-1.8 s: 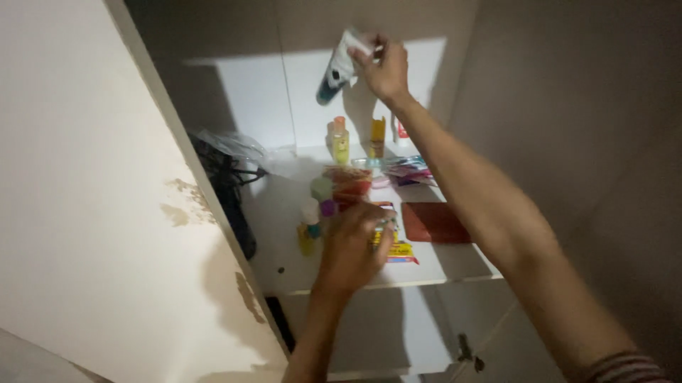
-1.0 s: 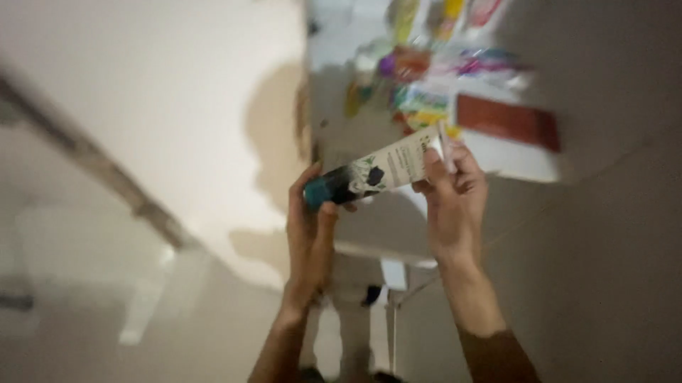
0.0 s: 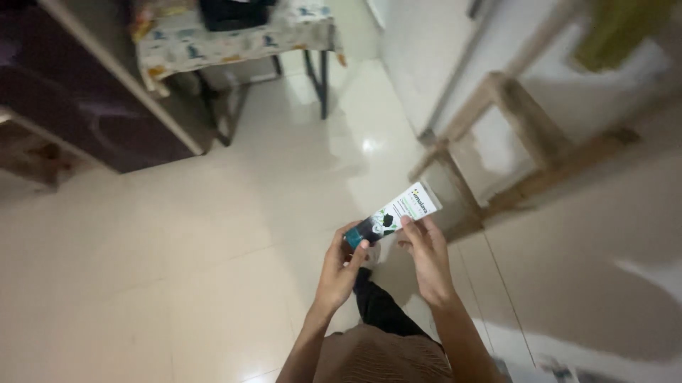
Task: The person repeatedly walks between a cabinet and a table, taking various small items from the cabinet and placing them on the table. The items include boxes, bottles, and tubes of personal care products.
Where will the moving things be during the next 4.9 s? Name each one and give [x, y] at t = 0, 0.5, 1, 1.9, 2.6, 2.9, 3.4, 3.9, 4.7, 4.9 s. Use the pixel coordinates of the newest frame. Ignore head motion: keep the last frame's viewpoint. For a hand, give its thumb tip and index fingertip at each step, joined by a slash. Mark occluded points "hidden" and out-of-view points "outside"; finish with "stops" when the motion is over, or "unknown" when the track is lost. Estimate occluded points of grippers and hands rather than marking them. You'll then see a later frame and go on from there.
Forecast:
white face wash tube with teal cap: [392, 216] [295, 131] [295, 46] outside outside outside outside hidden hidden hidden
left hand: [367, 243]/[364, 224] [287, 162]/[274, 143] [250, 92]/[245, 86] outside/[184, 2] outside outside outside [187, 9]/[198, 15] [267, 108]/[278, 116] [290, 153]/[298, 162]
right hand: [406, 220]/[400, 213] [278, 146]/[287, 140] [277, 56]/[292, 45] outside outside outside [273, 15]/[279, 17] [260, 72]/[268, 81] [295, 233]/[305, 233] [297, 288]/[309, 289]

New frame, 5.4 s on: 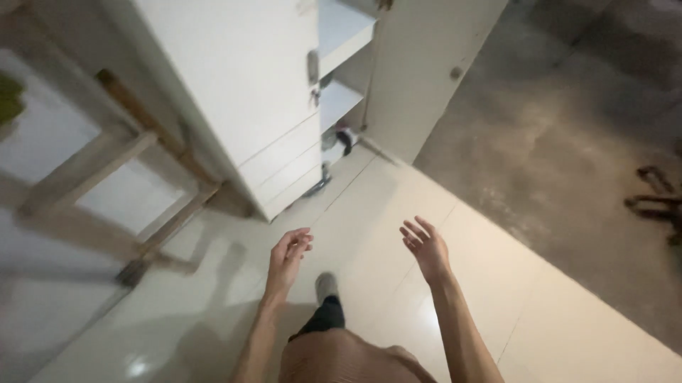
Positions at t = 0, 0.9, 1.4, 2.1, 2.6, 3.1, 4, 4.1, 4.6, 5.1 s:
red and white cream tube: hidden outside outside outside outside outside [300, 204] [305, 254] outside outside
left hand: [304, 238]/[309, 232] outside outside outside outside outside [312, 227]/[293, 237] [326, 284]/[307, 299] outside outside
right hand: [426, 224]/[416, 218] outside outside outside outside outside [287, 191]/[286, 203] [289, 236]/[289, 248] outside outside

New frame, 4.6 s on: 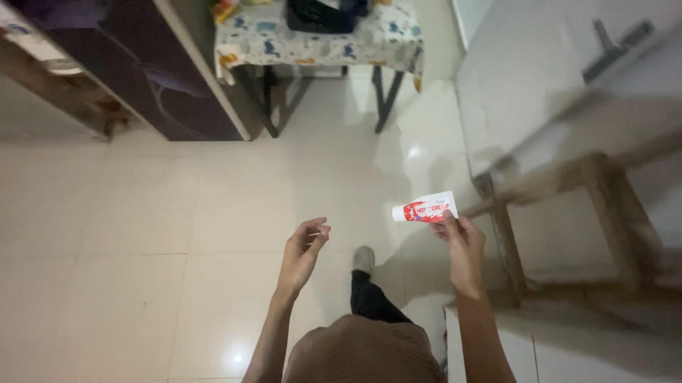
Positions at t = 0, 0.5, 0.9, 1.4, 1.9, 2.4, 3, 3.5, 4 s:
red and white cream tube: [426, 210] [392, 79] [387, 15] outside outside stops
left hand: [323, 234]/[325, 221] [296, 127]/[295, 122] [289, 46]/[290, 43] outside outside outside outside outside/[335, 5] [353, 86]/[362, 92]
right hand: [447, 214]/[439, 213] [407, 79]/[406, 86] [398, 25]/[399, 28] outside outside outside [393, 52]/[392, 59] [362, 124]/[362, 128] [363, 232]/[367, 232]

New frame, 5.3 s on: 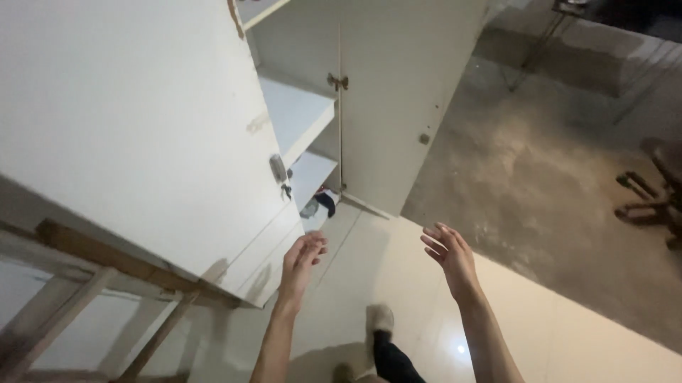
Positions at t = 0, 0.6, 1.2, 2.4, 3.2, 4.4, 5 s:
left hand: [316, 244]/[322, 237] [312, 101]/[312, 96] outside [286, 40]/[267, 31] outside unknown
right hand: [446, 229]/[436, 224] [379, 58]/[370, 59] outside outside outside unknown

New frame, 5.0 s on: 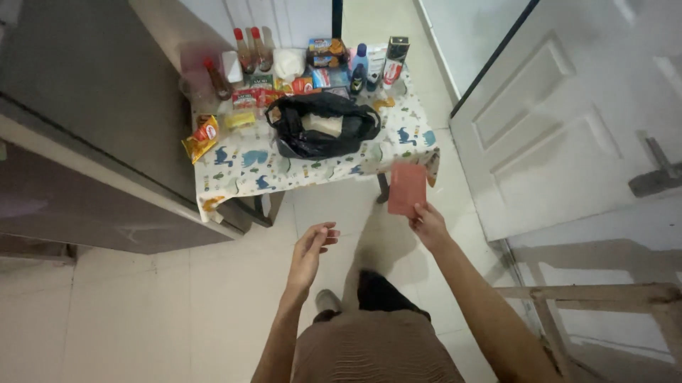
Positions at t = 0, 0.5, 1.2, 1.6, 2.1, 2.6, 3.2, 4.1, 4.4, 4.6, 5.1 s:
flat red sachet: [407, 188] [388, 123] [371, 102] [371, 102] [371, 102] [371, 102] hidden hidden hidden hidden hidden
left hand: [323, 230]/[335, 226] [320, 160]/[329, 162] [344, 118]/[349, 119] [345, 107]/[352, 111] [361, 125]/[369, 133] [423, 218]/[430, 225] outside outside unknown
right hand: [418, 205]/[414, 203] [395, 138]/[392, 138] [387, 121]/[396, 117] [419, 165]/[422, 162] [418, 256]/[425, 251] outside outside unknown

